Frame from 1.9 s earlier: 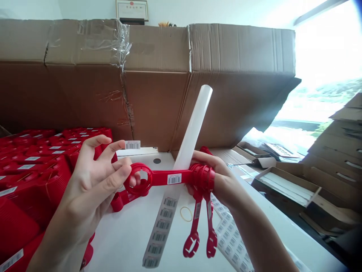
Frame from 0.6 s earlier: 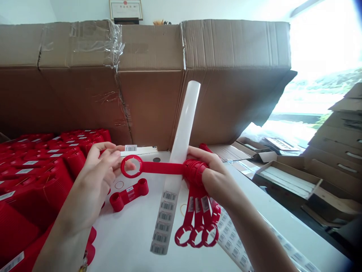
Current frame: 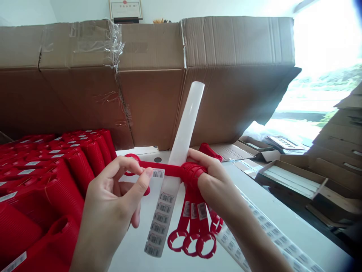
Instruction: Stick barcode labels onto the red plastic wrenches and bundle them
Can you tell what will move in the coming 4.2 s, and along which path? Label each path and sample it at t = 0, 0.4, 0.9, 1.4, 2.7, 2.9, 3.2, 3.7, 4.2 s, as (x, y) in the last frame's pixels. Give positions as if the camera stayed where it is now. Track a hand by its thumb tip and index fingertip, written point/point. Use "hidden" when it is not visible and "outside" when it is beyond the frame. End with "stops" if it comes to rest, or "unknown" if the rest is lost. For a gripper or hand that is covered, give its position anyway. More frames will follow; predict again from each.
small bunch of red plastic wrenches: (192, 189) (192, 190) (192, 192) (192, 191) (197, 183) (198, 184) (200, 183) (204, 186) (198, 178)
white barcode label strip: (178, 160) (177, 162) (176, 161) (178, 158) (184, 164) (184, 165) (186, 168) (186, 162) (185, 162)
barcode sticker: (157, 173) (159, 171) (160, 171) (162, 170) (172, 181) (175, 181) (177, 186) (192, 208) (178, 182)
left hand: (152, 168)/(142, 176) (154, 164)/(143, 174) (152, 164)/(144, 174) (161, 159)/(133, 162) (139, 169)/(137, 161) (138, 164)/(137, 157) (143, 178)/(140, 168) (143, 172)/(132, 159) (174, 197)/(160, 191)
right hand: (181, 167)/(168, 157) (181, 167)/(170, 153) (181, 165)/(167, 156) (183, 167)/(169, 156) (184, 165)/(169, 157) (182, 165)/(169, 157) (185, 167)/(172, 158) (187, 167)/(173, 160) (190, 161)/(180, 155)

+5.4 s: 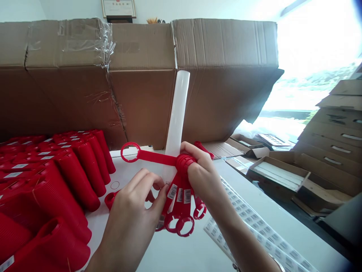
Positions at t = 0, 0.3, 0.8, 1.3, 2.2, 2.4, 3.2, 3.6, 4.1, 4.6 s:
small bunch of red plastic wrenches: (183, 175) (183, 173) (181, 185) (182, 187) (182, 188) (183, 188) (175, 187) (189, 175) (222, 162) (224, 223)
white barcode label strip: (173, 151) (172, 151) (166, 160) (166, 162) (167, 162) (167, 162) (162, 161) (177, 151) (175, 190) hidden
barcode sticker: (173, 192) (175, 188) (173, 205) (174, 208) (174, 208) (174, 208) (166, 205) (180, 192) hidden hidden
barcode sticker: hidden (165, 185) (149, 172) (153, 173) (153, 173) (153, 173) (149, 169) (164, 157) hidden hidden
left hand: (166, 183)/(164, 196) (161, 180)/(156, 194) (146, 164)/(141, 174) (150, 165)/(146, 175) (147, 165)/(143, 174) (148, 166)/(143, 175) (156, 165)/(124, 154) (167, 166)/(150, 159) (163, 196)/(160, 203) unknown
right hand: (181, 161)/(177, 162) (182, 161)/(178, 161) (174, 168)/(167, 167) (174, 168)/(162, 163) (175, 167)/(162, 164) (176, 168)/(162, 165) (169, 166)/(158, 163) (181, 155)/(172, 153) (230, 168)/(207, 154) (214, 196)/(214, 185)

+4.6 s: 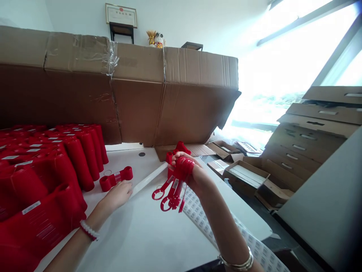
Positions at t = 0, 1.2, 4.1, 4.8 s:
small bunch of red plastic wrenches: (179, 175) (154, 152) hidden hidden
thick stack of red plastic wrenches: (116, 179) (116, 179) (114, 173) (119, 167)
right hand: (175, 161)/(177, 158) (158, 144)/(154, 138) (120, 169)/(117, 162) (162, 188)/(163, 191)

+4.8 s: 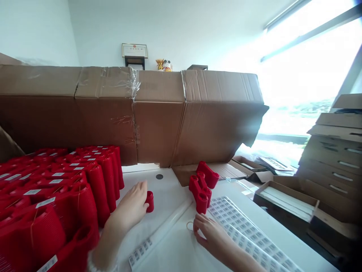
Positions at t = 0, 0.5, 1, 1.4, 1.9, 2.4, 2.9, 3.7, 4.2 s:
yellow rubber band: (192, 226) (166, 194) hidden hidden hidden hidden hidden (149, 201) hidden
left hand: (147, 202)/(150, 188) (149, 207)/(145, 201) (146, 203)/(142, 199) (144, 203)/(141, 199) (145, 204)/(141, 200) (146, 202)/(143, 199) (145, 202)/(142, 198) (144, 203)/(140, 200) (151, 204)/(148, 198)
right hand: (195, 232)/(196, 236) (164, 186)/(164, 192) (153, 177)/(152, 176) (156, 181)/(155, 180) (147, 197)/(142, 188) (142, 195)/(140, 193) (139, 195)/(138, 196) (146, 206)/(143, 200) (144, 205)/(141, 200)

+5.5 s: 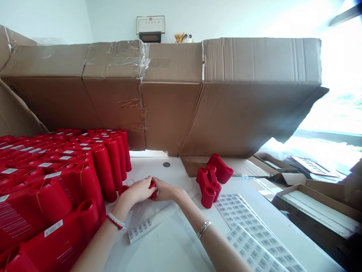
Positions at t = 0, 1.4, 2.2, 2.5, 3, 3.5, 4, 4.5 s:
thick stack of red plastic wrenches: (145, 191) (142, 193) (150, 181) (151, 177) (152, 176) (154, 176) (165, 179) (161, 184)
yellow rubber band: hidden hidden (155, 174) (157, 171) (159, 167) (163, 161) (167, 155) (172, 156)
right hand: (148, 193)/(146, 187) (154, 204)/(145, 181) (162, 182)/(156, 155) (163, 179)/(155, 160) (161, 176)/(154, 163) (157, 167)/(154, 160) (173, 155)/(167, 150) (178, 163)/(170, 154)

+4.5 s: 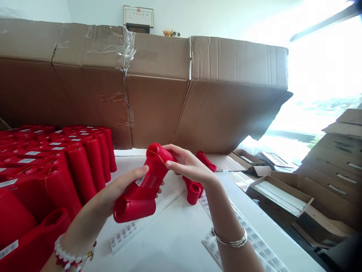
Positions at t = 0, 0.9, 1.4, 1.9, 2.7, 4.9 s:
thick stack of red plastic wrenches: (145, 186) (134, 233) hidden hidden outside outside
yellow rubber band: (157, 154) (124, 229) outside outside outside outside
left hand: (150, 163)/(161, 175) outside/(143, 209) unknown
right hand: (162, 161)/(155, 152) (140, 188)/(137, 191) outside/(76, 256) outside/(31, 265) outside/(13, 189) (190, 190)/(192, 180)

